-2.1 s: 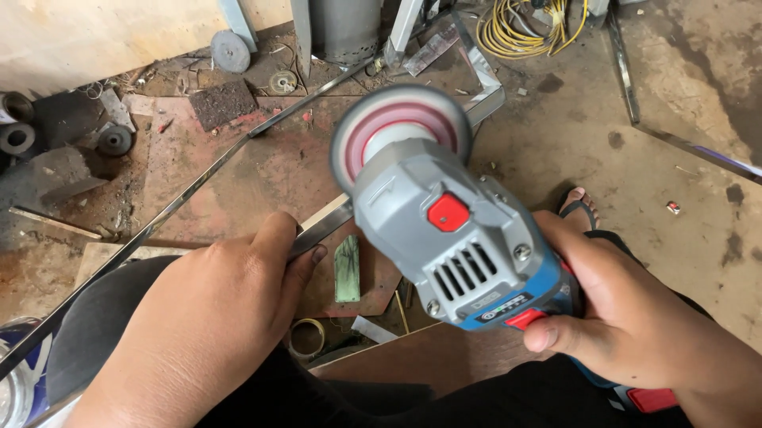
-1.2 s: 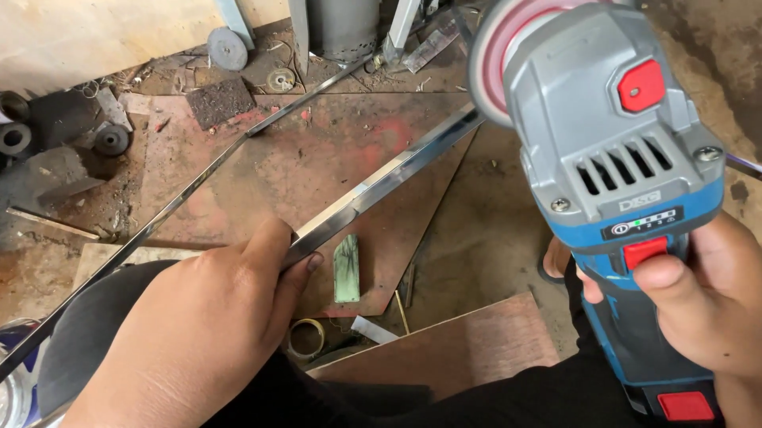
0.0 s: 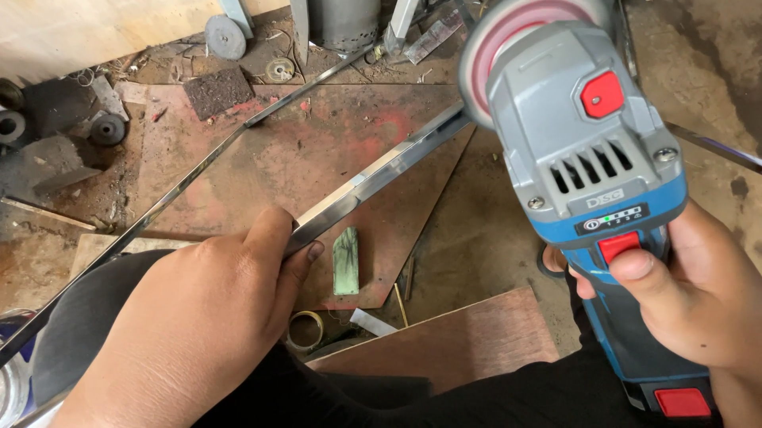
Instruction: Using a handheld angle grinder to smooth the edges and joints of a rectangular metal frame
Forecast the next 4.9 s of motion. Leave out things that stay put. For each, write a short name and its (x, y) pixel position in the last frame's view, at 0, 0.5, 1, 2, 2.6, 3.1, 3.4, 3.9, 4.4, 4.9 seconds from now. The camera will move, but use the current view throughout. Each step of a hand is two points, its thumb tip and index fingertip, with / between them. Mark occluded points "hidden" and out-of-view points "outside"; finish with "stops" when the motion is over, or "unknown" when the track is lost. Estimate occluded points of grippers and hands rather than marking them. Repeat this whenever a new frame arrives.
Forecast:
blue and grey cordless angle grinder: (595, 184) (573, 200) (548, 220) (472, 267) (633, 201) (658, 171) (650, 169) (635, 173) (625, 181) (612, 193)
right hand: (619, 260)/(579, 214) (601, 277)/(564, 228) (589, 297)/(566, 249) (536, 351)/(507, 252) (651, 282)/(599, 253) (667, 248)/(616, 256) (664, 246)/(620, 229) (653, 249)/(614, 242) (643, 256)/(609, 233) (634, 268)/(599, 233)

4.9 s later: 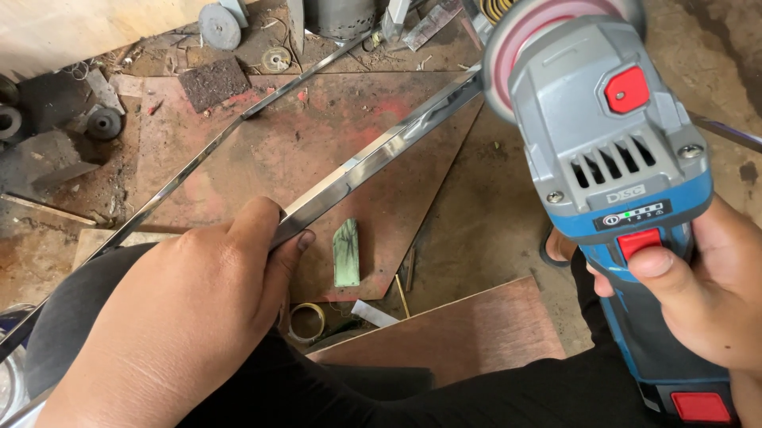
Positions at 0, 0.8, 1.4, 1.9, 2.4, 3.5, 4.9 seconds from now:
blue and grey cordless angle grinder: (617, 178) (580, 204) (687, 164) (668, 147) (655, 146) (632, 158) (578, 192)
right hand: (640, 256)/(603, 220) (609, 280)/(585, 225) (703, 234)/(628, 280) (681, 225)/(623, 228) (669, 224)/(618, 198) (653, 240)/(605, 207) (608, 267)/(569, 225)

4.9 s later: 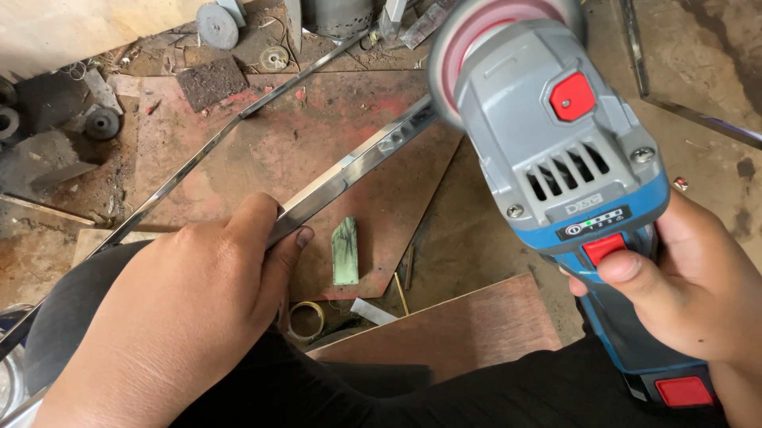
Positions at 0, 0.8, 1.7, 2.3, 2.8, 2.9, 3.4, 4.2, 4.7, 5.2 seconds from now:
blue and grey cordless angle grinder: (574, 184) (522, 209) (654, 130) (657, 136) (644, 133) (642, 134) (652, 139) (627, 134) (616, 141) (599, 159)
rectangular shiny metal tube frame: (316, 195) (317, 195) (314, 197) (311, 188) (310, 183) stops
left hand: (296, 243)/(253, 253) (292, 243)/(248, 255) (289, 247)/(245, 257) (282, 239)/(240, 241) (272, 235)/(247, 223) (273, 235)/(248, 222) (271, 232)/(237, 232) (272, 239)/(237, 237) (272, 236)/(235, 238) (273, 232)/(235, 238)
right hand: (604, 258)/(566, 218) (579, 289)/(535, 208) (669, 206)/(617, 212) (673, 214)/(623, 205) (659, 208)/(615, 197) (659, 207)/(618, 196) (669, 217)/(617, 207) (643, 207)/(606, 191) (638, 219)/(593, 197) (625, 233)/(588, 196)

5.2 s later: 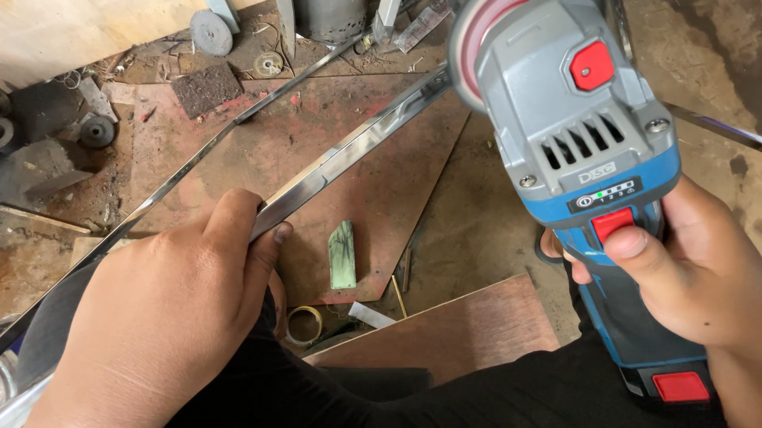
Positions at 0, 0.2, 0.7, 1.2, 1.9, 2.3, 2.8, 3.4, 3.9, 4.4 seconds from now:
blue and grey cordless angle grinder: (588, 164) (580, 168) (561, 182) (535, 202) (479, 231) (475, 244) (627, 136) (623, 120) (618, 115) (599, 128)
right hand: (615, 238)/(579, 200) (606, 243)/(571, 199) (594, 258)/(563, 216) (578, 278)/(552, 230) (537, 310)/(497, 222) (551, 333)/(501, 241) (644, 220)/(584, 230) (640, 202)/(598, 197) (635, 197)/(596, 185) (618, 208)/(578, 174)

